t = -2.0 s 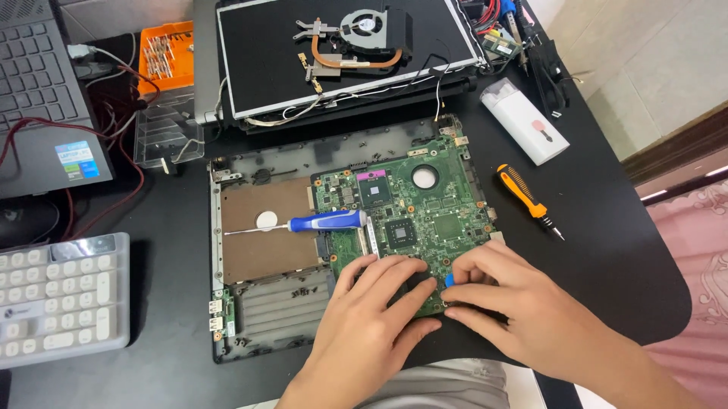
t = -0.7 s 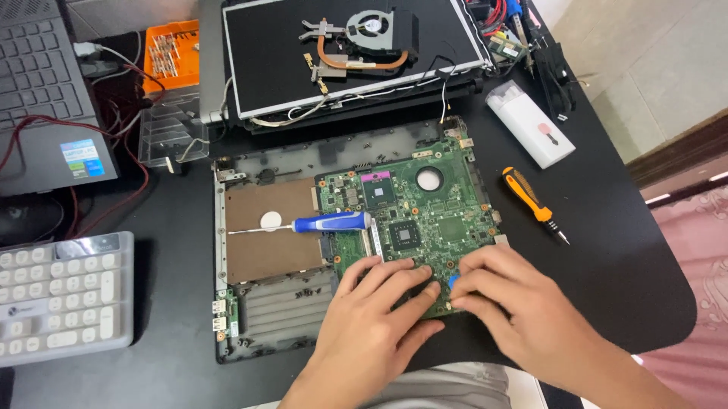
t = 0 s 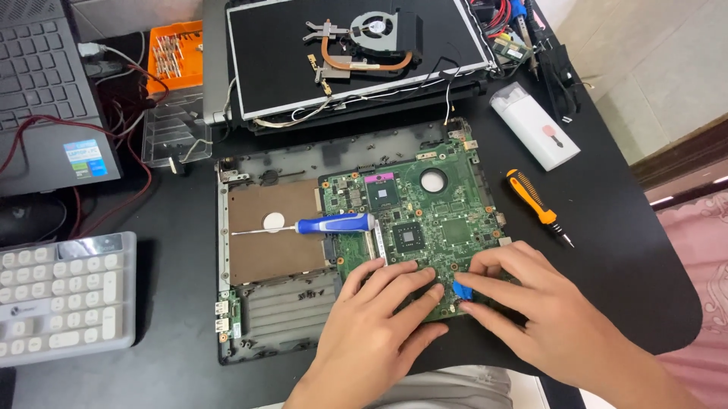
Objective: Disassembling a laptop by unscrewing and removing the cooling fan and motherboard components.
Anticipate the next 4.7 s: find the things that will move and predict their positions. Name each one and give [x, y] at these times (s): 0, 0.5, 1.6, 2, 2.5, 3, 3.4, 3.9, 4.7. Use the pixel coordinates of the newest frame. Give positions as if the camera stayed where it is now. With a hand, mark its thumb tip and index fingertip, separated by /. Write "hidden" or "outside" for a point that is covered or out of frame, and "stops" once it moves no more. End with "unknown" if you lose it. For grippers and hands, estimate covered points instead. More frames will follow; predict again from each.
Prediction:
right hand: [466, 306]/[455, 279] [466, 304]/[464, 293] [480, 300]/[481, 302] [475, 296]/[475, 295] [461, 311]/[457, 269] [462, 301]/[457, 277] [463, 300]/[463, 280] [462, 305]/[459, 278] [466, 294]/[463, 280]

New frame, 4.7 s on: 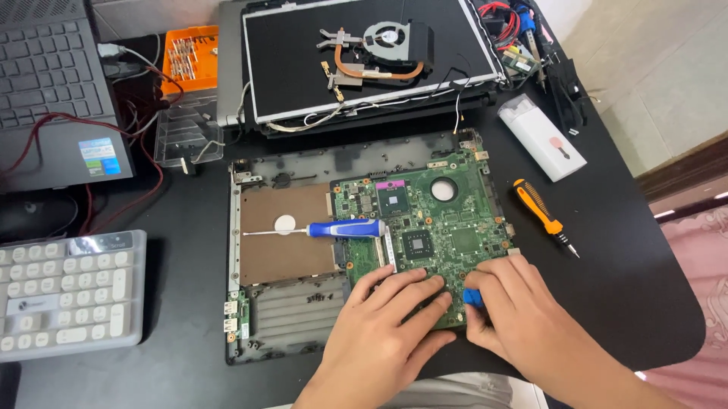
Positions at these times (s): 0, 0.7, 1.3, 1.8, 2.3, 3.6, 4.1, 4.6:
right hand: [472, 302]/[470, 288] [464, 309]/[471, 294] [468, 304]/[473, 298] [468, 304]/[470, 295] [470, 318]/[461, 281] [482, 300]/[476, 301] [488, 331]/[484, 318] [517, 270]/[514, 264]

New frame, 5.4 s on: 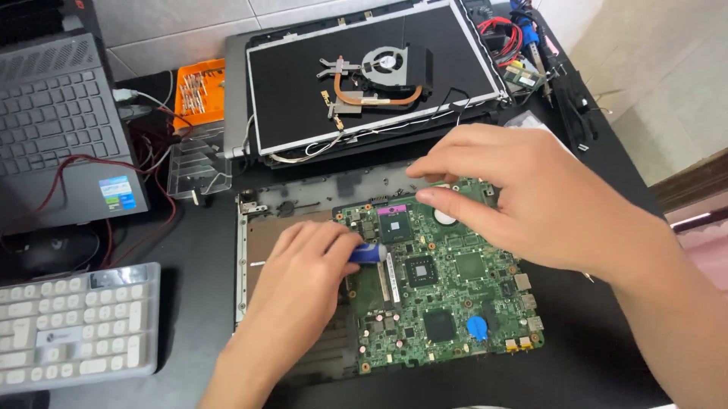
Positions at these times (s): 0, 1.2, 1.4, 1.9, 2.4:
blue-handled screwdriver: [351, 254] [432, 207] [434, 211] [463, 238] [480, 253]
left hand: [352, 262]/[358, 246] [455, 226]/[451, 209] [463, 238]/[456, 230] [488, 260]/[483, 252] [494, 267]/[505, 243]
right hand: [427, 197]/[409, 182] [442, 214]/[428, 193] [443, 221]/[427, 201] [462, 254]/[458, 236] [482, 276]/[472, 238]

